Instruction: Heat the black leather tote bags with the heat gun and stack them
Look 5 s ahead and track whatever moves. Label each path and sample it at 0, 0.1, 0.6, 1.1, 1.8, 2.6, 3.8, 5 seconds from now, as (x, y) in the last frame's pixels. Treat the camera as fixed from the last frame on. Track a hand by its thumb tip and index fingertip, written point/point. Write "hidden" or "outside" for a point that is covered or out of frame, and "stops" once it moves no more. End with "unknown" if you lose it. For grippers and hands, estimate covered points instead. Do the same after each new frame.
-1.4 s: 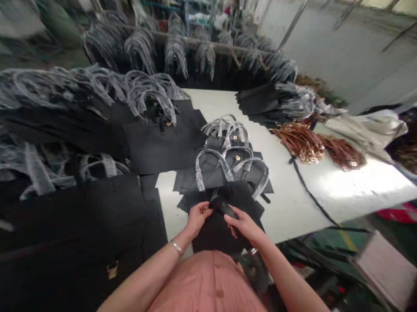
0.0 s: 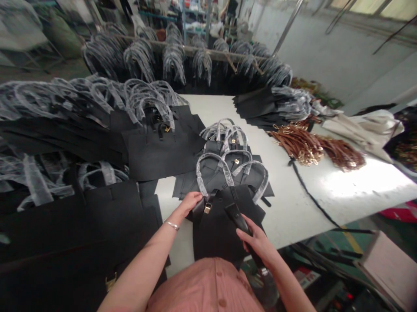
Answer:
black heat gun with hose: (242, 224) (242, 224) (236, 215) (231, 214) (238, 212) (259, 225) (225, 216) (204, 214)
black leather tote bag with wrapped handle: (220, 227) (221, 227) (222, 229) (221, 230) (223, 230) (144, 229) (206, 230) (203, 231)
left hand: (204, 197)/(206, 198) (208, 201)/(210, 200) (210, 196)/(209, 196) (209, 200)/(208, 197) (211, 204)/(209, 200) (167, 170)/(169, 160) (208, 224)/(210, 216) (209, 234)/(213, 230)
right hand: (237, 229)/(239, 215) (238, 228)/(240, 214) (233, 225)/(234, 208) (226, 219)/(227, 205) (228, 210)/(227, 198) (253, 223)/(255, 212) (219, 216)/(219, 205) (195, 218)/(196, 205)

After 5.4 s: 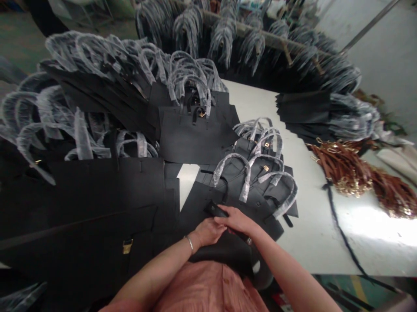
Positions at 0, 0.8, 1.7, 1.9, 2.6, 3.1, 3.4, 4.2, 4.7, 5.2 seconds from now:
black heat gun with hose: (224, 217) (216, 207) (244, 197) (249, 208) (251, 202) (245, 200) (226, 209) (217, 197) (253, 214) (270, 233)
black leather tote bag with wrapped handle: (215, 227) (212, 228) (216, 221) (216, 221) (217, 218) (216, 221) (217, 224) (215, 223) (218, 218) (186, 144)
left hand: (222, 232)/(223, 231) (222, 232)/(223, 230) (227, 202)/(228, 195) (230, 192)/(229, 182) (232, 187)/(237, 178) (232, 202)/(238, 195) (218, 224)/(222, 217) (219, 224)/(224, 217) (214, 190)/(212, 180) (202, 129)/(198, 119)
right hand: (215, 219)/(215, 206) (205, 204)/(208, 194) (237, 194)/(241, 184) (242, 205)/(246, 194) (246, 203)/(250, 191) (239, 200)/(242, 188) (218, 207)/(217, 197) (210, 196)/(212, 184) (248, 215)/(250, 202) (265, 228)/(267, 218)

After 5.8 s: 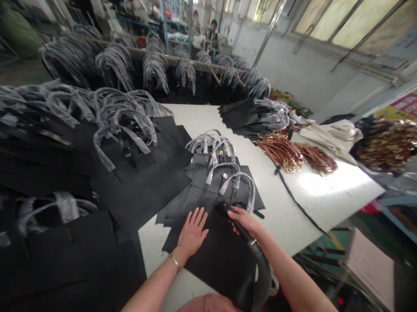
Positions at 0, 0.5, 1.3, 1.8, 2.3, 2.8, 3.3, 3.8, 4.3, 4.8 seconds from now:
black heat gun with hose: (237, 222) (253, 218) (251, 225) (221, 234) (216, 228) (214, 230) (211, 229) (209, 230) (265, 247) (271, 244)
black leather tote bag with wrapped handle: (213, 249) (215, 247) (223, 254) (219, 253) (217, 250) (217, 250) (213, 251) (212, 250) (226, 253) (233, 255)
left hand: (205, 228)/(208, 213) (205, 235)/(205, 219) (206, 251)/(204, 233) (192, 213)/(192, 213) (191, 214)/(193, 214) (187, 217)/(191, 215) (192, 227)/(191, 222) (193, 226)/(191, 222) (208, 229)/(210, 222) (226, 227)/(230, 220)
right hand: (228, 211)/(225, 209) (245, 211)/(243, 204) (245, 220)/(244, 209) (217, 234)/(217, 220) (210, 228)/(211, 215) (208, 231)/(209, 218) (202, 225)/(202, 214) (200, 226)/(201, 215) (259, 235)/(258, 228) (266, 225)/(264, 225)

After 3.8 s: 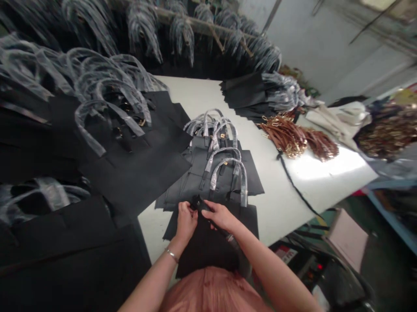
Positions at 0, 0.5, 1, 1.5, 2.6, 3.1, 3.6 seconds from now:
black heat gun with hose: (211, 215) (265, 230) (271, 227) (248, 232) (235, 220) (242, 226) (244, 220)
black leather tote bag with wrapped handle: (215, 236) (225, 238) (227, 238) (225, 236) (220, 235) (222, 240) (223, 241)
left hand: (194, 210)/(192, 207) (209, 213)/(211, 207) (227, 211)/(231, 204) (230, 197)/(228, 193) (228, 199)/(223, 196) (225, 206)/(228, 198) (227, 209)/(230, 197)
right hand: (201, 211)/(202, 200) (261, 219)/(259, 212) (267, 210)/(264, 210) (245, 226)/(240, 215) (235, 223)/(234, 211) (241, 223)/(235, 208) (242, 218)/(236, 204)

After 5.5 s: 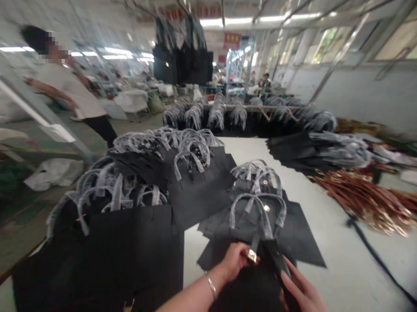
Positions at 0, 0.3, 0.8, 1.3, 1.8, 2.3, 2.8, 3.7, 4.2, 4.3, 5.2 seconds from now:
black heat gun with hose: (281, 270) (281, 286) (276, 301) (276, 296) (302, 296) outside (311, 302) (296, 286) (295, 279) (299, 278) (304, 300)
black leather tote bag with wrapped handle: (254, 279) (252, 292) (250, 290) (250, 289) (256, 287) (252, 288) (253, 290) (254, 291) (253, 289) (253, 290) (316, 298)
left hand: (250, 245)/(253, 253) (249, 253)/(244, 251) (253, 271)/(247, 255) (255, 267)/(249, 254) (247, 256)/(250, 241) (248, 247)/(244, 235) (268, 248)/(267, 242) (272, 239)/(271, 242) (270, 236)/(271, 240) (270, 236)/(271, 240) (301, 224)/(299, 239)
right hand: (281, 267)/(279, 256) (277, 279)/(277, 265) (270, 289)/(265, 274) (272, 286)/(268, 272) (293, 272)/(294, 265) (308, 296)/(309, 289) (306, 287)/(307, 279) (289, 271)/(291, 264) (292, 265)/(291, 260) (296, 265)/(295, 260) unknown

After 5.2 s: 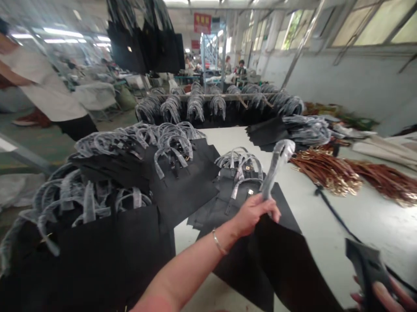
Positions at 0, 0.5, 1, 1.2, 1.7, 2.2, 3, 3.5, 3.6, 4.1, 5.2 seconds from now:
black heat gun with hose: (285, 267) (288, 279) (232, 249) (229, 242) (223, 232) (213, 246) (226, 234) (228, 239) (228, 239) (214, 253) (194, 248)
black leather tote bag with wrapped handle: (290, 264) (218, 256) (208, 262) (208, 258) (208, 256) (210, 259) (209, 256) (210, 257) (211, 257) (214, 256) (213, 252)
left hand: (275, 203)/(275, 216) (193, 214)/(198, 223) (207, 249)/(209, 240) (211, 258)/(214, 244) (212, 260)/(215, 244) (213, 264)/(217, 251) (213, 264)/(217, 248) (212, 264)/(218, 248) (212, 264)/(218, 249) (218, 273)/(223, 267) (217, 273)/(219, 272)

